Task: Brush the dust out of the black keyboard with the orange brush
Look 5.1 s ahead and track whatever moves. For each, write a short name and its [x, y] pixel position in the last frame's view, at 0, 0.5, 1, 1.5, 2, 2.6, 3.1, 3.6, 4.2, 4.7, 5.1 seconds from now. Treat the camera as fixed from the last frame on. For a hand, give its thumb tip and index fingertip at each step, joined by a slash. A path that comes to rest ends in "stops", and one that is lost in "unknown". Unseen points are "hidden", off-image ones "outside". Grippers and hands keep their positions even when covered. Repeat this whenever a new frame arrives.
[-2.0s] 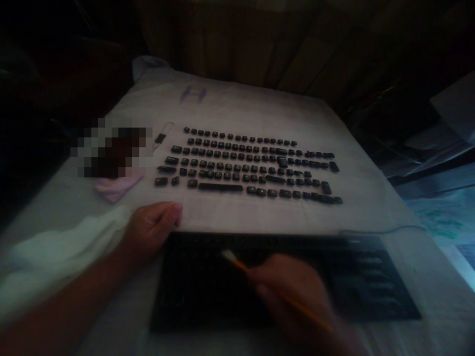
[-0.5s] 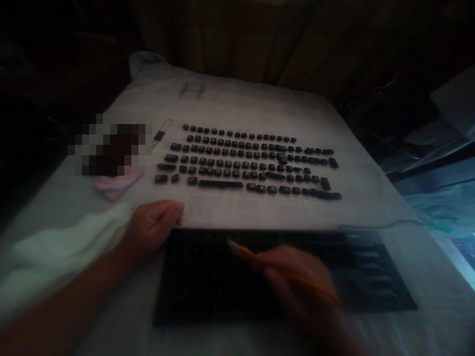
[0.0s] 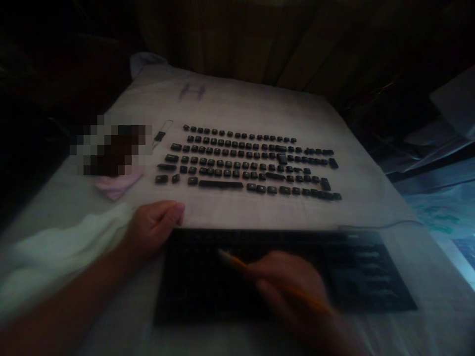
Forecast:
orange brush: [274, 282] [277, 274] [290, 279] [297, 265] [285, 268] [300, 268] [289, 267] [285, 273] [292, 271] [287, 268] [292, 279]
right hand: [261, 278]/[248, 278] [262, 269]/[251, 268] [276, 271]/[263, 273] [281, 259]/[269, 262] [271, 263]/[261, 268] [280, 261]/[270, 263] [272, 258]/[262, 262] [271, 268]/[261, 273] [276, 264]/[265, 266] [271, 263]/[262, 268] [276, 270]/[266, 276]

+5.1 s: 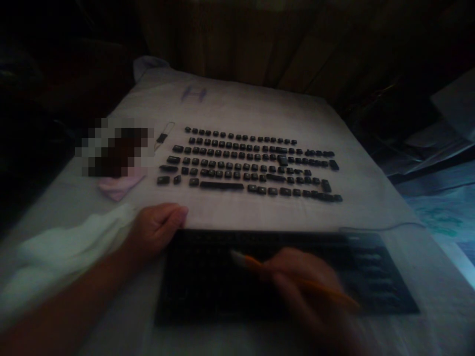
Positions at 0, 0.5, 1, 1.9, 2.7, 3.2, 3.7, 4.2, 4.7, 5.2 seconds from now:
orange brush: [292, 280] [295, 273] [287, 273] [297, 279] [286, 276] [284, 284] [296, 274] [311, 273] [298, 274] [308, 273]
right hand: [276, 271]/[266, 277] [276, 262]/[266, 267] [271, 265]/[262, 271] [279, 269]/[270, 274] [266, 265]/[256, 269] [263, 274]/[255, 276] [273, 264]/[264, 261] [284, 260]/[279, 269] [274, 263]/[268, 272] [282, 263]/[277, 271]

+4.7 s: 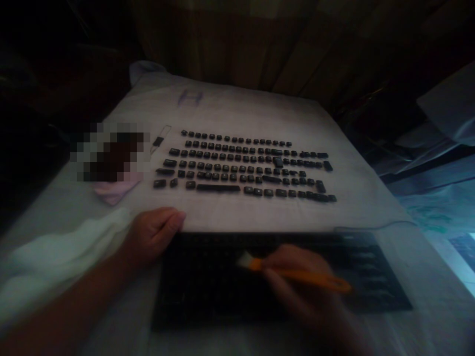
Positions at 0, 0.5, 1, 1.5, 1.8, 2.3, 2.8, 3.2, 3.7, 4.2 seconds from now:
orange brush: [293, 274] [303, 273] [293, 278] [291, 285] [297, 283] [298, 281] [294, 289] [300, 288] [298, 284] [295, 290]
right hand: [269, 264]/[264, 273] [278, 263]/[273, 271] [270, 266]/[264, 273] [267, 271]/[262, 283] [273, 268]/[268, 279] [273, 267]/[266, 275] [270, 275]/[264, 284] [276, 273]/[269, 282] [273, 270]/[266, 278] [272, 275]/[266, 282]

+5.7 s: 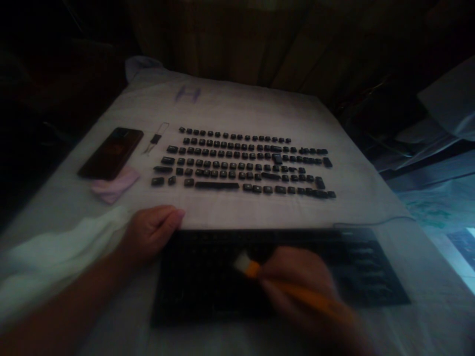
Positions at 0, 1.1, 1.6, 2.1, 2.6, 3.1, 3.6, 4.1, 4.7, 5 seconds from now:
orange brush: [292, 290] [311, 270] [309, 275] [311, 269] [308, 276] [311, 280] [309, 271] [310, 279] [309, 272] [305, 276]
right hand: [269, 275]/[263, 285] [286, 261]/[282, 271] [285, 266]/[280, 277] [287, 259]/[282, 269] [283, 265]/[278, 275] [288, 268]/[281, 279] [285, 262]/[280, 272] [285, 267]/[279, 278] [283, 261]/[279, 271] [282, 266]/[276, 276]

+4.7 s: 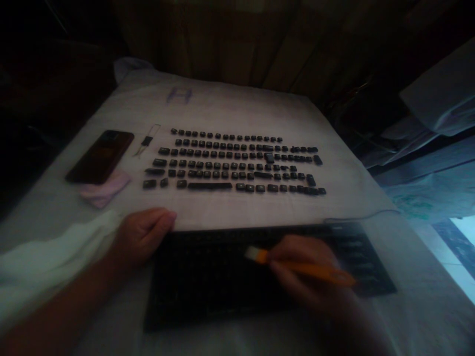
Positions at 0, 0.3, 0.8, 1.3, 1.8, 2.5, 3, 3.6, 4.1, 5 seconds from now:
orange brush: [298, 267] [295, 271] [299, 275] [297, 267] [296, 278] [325, 238] [307, 262] [307, 270] [309, 268] [314, 263]
left hand: [170, 215]/[161, 236] [171, 215]/[162, 235] [170, 215]/[161, 236] [170, 215]/[162, 236] [169, 215]/[161, 236] [171, 213]/[165, 230] [167, 219]/[162, 230] [159, 221]/[157, 234] stops
right hand: [274, 258]/[271, 268] [273, 262]/[267, 273] [277, 267]/[271, 279] [274, 259]/[269, 270] [276, 266]/[269, 281] [304, 232]/[297, 224] [297, 259]/[287, 254] [295, 266]/[280, 262] [300, 265]/[286, 259] [304, 260]/[292, 255]

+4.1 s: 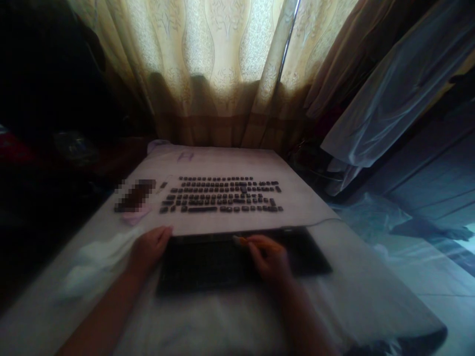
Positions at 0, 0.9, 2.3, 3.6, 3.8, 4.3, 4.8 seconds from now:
orange brush: [258, 246] [260, 243] [259, 244] [259, 245] [255, 246] [272, 238] [269, 239]
right hand: [252, 245]/[246, 243] [255, 242]/[249, 240] [252, 244]/[246, 243] [252, 243]/[245, 243] [250, 245]/[241, 244] [264, 239]/[259, 237] [261, 238]/[256, 237]

